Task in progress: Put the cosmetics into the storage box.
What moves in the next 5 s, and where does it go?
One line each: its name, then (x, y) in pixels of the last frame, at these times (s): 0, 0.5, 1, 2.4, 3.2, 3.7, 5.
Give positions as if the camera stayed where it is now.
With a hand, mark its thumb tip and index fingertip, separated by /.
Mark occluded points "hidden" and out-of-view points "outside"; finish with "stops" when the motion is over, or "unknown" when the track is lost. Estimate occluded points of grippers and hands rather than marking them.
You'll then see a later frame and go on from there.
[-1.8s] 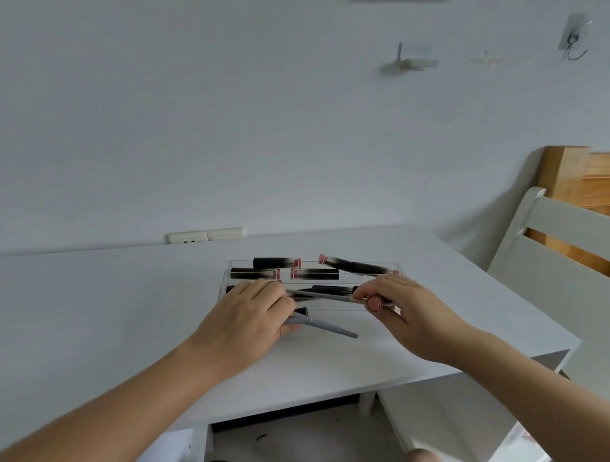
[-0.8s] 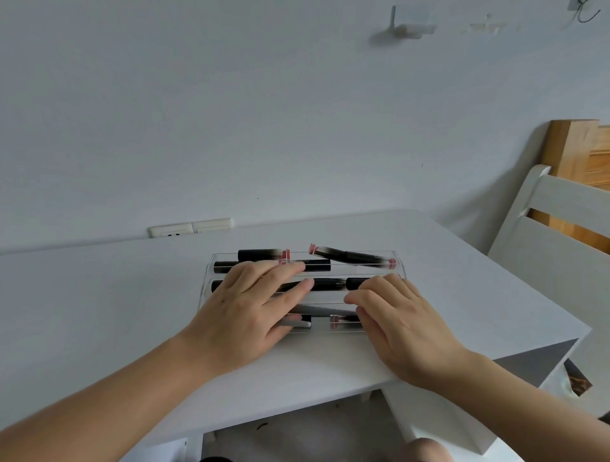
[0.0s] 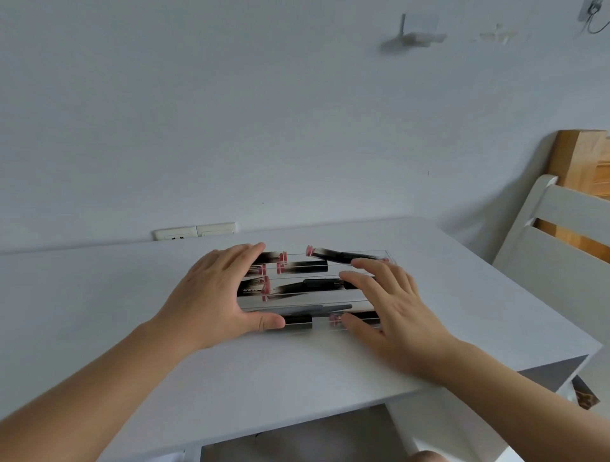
black lipstick with pink end: (270, 257) (240, 250) (225, 226) (182, 239) (182, 244) stops
black lipstick with pink end: (254, 271) (254, 271) (254, 271) (237, 251) (216, 249) stops
left hand: (282, 321)/(261, 241) (237, 242)/(243, 231) (223, 234)/(232, 217) (208, 253)/(204, 231) (213, 256)/(207, 244) (209, 258)/(208, 243) (209, 260)/(206, 242)
right hand: (345, 313)/(342, 279) (298, 249)/(296, 231) (253, 226)/(249, 225) (236, 231)/(234, 229) (195, 236)/(199, 226) (213, 249)/(198, 222) (212, 256)/(203, 216)

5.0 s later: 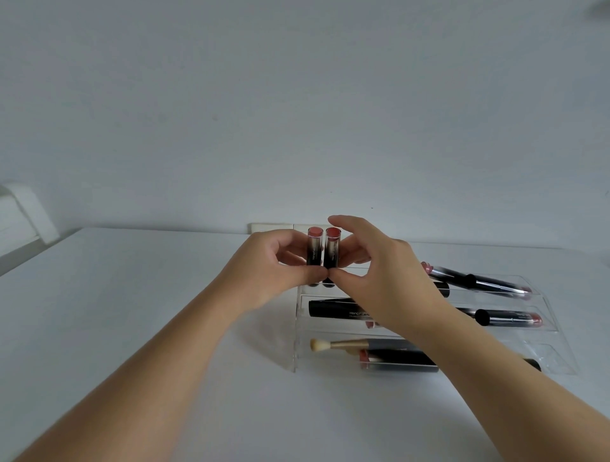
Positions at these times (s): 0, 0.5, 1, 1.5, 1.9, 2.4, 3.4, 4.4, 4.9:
black lipstick with pink end: (449, 276) (449, 276) (449, 276) (449, 276) (459, 274) (382, 243) (362, 261) (351, 258) (350, 258)
left hand: (325, 273)/(323, 251) (320, 272)/(322, 251) (328, 274)/(323, 250) (331, 285)/(331, 257) (332, 284)/(330, 260) (331, 284)/(331, 264) stops
right hand: (330, 269)/(326, 218) (332, 267)/(327, 216) (332, 260)/(336, 206) (423, 270)/(408, 254) (423, 268)/(413, 263) (383, 224)/(369, 216) (354, 260)/(342, 236) (356, 263)/(339, 226) (354, 268)/(334, 221)

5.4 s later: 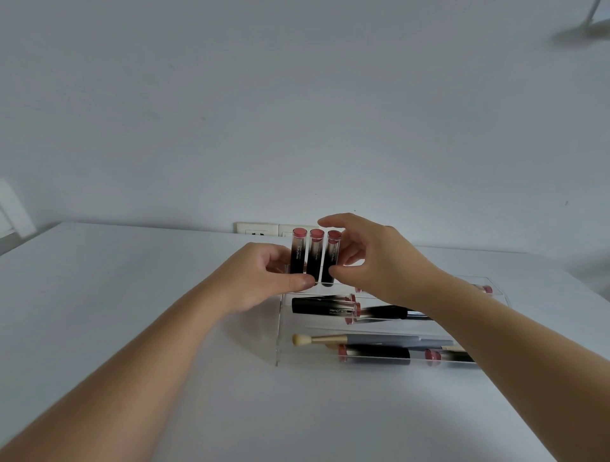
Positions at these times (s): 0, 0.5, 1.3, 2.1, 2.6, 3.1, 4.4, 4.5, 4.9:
black lipstick with pink end: (388, 287) (388, 287) (388, 287) (388, 287) (388, 287) (388, 287) (376, 259) (380, 260) (371, 254)
right hand: (334, 269)/(316, 223) (314, 241)/(311, 200) (315, 236)/(307, 216) (329, 271)/(316, 230) (327, 271)/(314, 230) (362, 260)/(359, 250) (369, 244)/(361, 239) (370, 239)/(356, 225) (374, 236)/(361, 226)

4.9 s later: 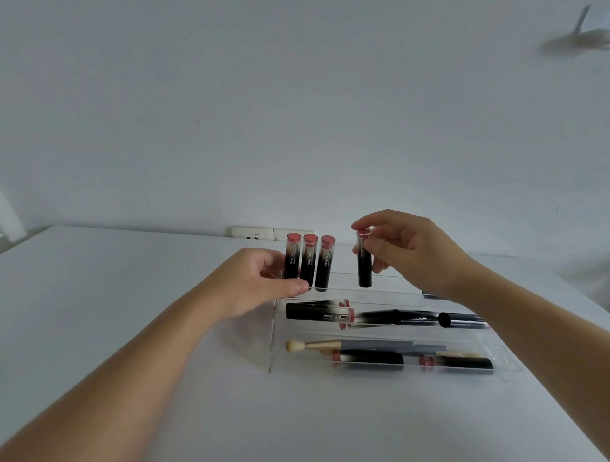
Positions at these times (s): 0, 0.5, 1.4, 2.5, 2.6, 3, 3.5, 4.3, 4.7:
black lipstick with pink end: (364, 259) (351, 265) (343, 265) stops
left hand: (308, 288)/(308, 270) (307, 288)/(309, 269) (307, 287)/(308, 270) (307, 287)/(310, 268) (308, 287)/(309, 270) (308, 287)/(310, 269) (310, 287)/(310, 267) (342, 311)/(346, 285) (331, 306)/(330, 295)
right hand: (368, 241)/(354, 231) (350, 265)/(345, 240) (341, 274)/(331, 227) (340, 280)/(328, 231) (340, 280)/(328, 231) (348, 272)/(343, 217) (430, 271)/(429, 268) (440, 289)/(441, 293) (457, 290)/(462, 298)

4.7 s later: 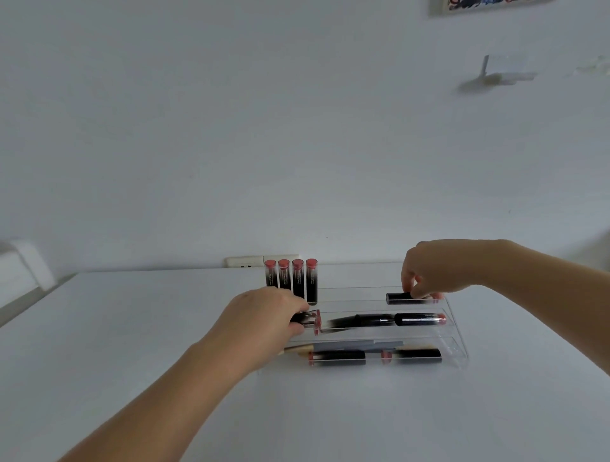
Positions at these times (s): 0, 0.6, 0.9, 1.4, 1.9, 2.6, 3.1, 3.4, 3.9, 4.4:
black lipstick with pink end: (301, 317) (276, 297) (271, 300) (268, 302) (273, 299) stops
black lipstick with pink end: (412, 355) (412, 355) (412, 355) (412, 355) (412, 355) (413, 355) (430, 350) (429, 350) hidden hidden
left hand: (304, 317)/(304, 309) (280, 308)/(284, 270) (276, 307)/(271, 272) (271, 307)/(268, 278) (275, 303)/(272, 272) stops
right hand: (412, 294)/(416, 300) (390, 286)/(394, 289) (337, 331)/(329, 335) (375, 337)/(378, 339) (396, 338)/(403, 344) (431, 339)/(438, 357) (457, 348)/(462, 357) (450, 357)/(442, 352) (386, 356)/(387, 355) (382, 336)/(386, 341)

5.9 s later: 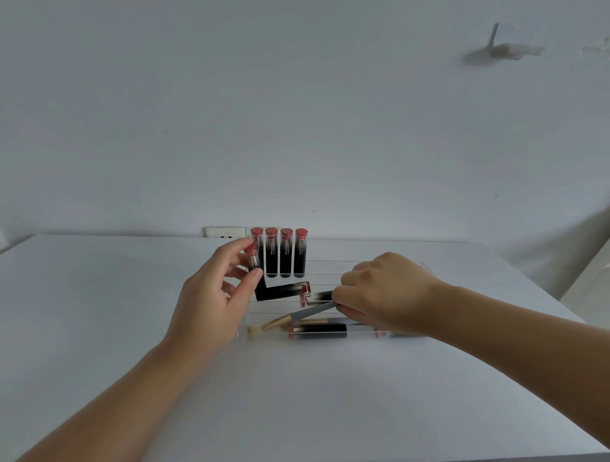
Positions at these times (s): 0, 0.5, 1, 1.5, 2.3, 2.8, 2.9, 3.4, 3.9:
black lipstick with pink end: (401, 273) (401, 273) (401, 273) (401, 273) (397, 262) (361, 257) (349, 270) (344, 297) (340, 317)
makeup brush with grey handle: (298, 315) (373, 234) (403, 245) (379, 251) (388, 274) stops
right hand: (339, 298)/(352, 302) (410, 232)/(407, 228) (418, 221)/(417, 219) (354, 257)/(352, 255) (385, 265)/(380, 269) (351, 245)/(339, 238) (338, 270)/(325, 265) (299, 298)/(292, 293) (298, 284)/(318, 295)

